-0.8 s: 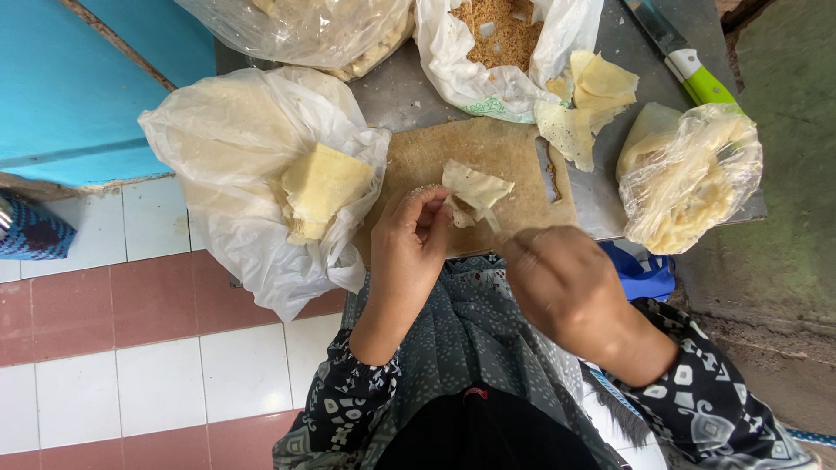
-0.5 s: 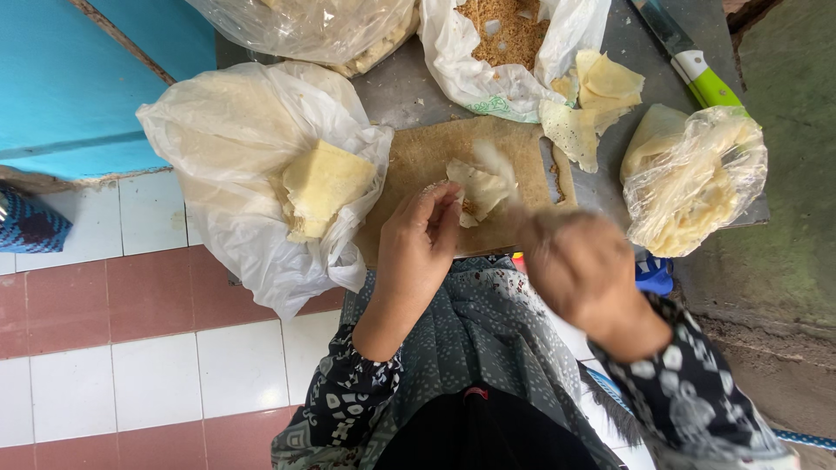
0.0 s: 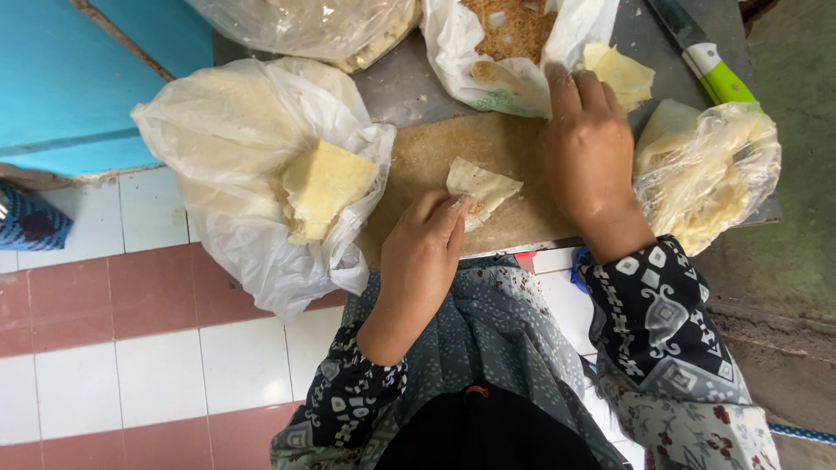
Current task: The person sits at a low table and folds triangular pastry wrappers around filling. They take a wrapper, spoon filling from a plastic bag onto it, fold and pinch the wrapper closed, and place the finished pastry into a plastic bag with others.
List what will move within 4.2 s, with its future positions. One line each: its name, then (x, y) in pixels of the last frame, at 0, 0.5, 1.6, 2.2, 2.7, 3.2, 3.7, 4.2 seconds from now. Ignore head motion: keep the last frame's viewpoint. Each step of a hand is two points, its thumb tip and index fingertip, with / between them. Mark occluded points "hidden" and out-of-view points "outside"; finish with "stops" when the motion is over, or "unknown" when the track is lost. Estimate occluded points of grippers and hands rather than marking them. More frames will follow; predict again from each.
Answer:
left hand: (463, 215)/(467, 198) (455, 232)/(462, 202) (469, 237)/(464, 204) (464, 237)/(459, 209) (457, 219)/(462, 197) (463, 194)/(456, 181) (467, 207)/(459, 196) (460, 191)/(449, 187)
right hand: (558, 112)/(553, 75) (508, 188)/(515, 182) (498, 197)/(509, 180) (496, 209)/(487, 191) (509, 227)/(486, 204) (482, 192)/(485, 182) (484, 197)/(480, 187) (484, 197)/(479, 186)

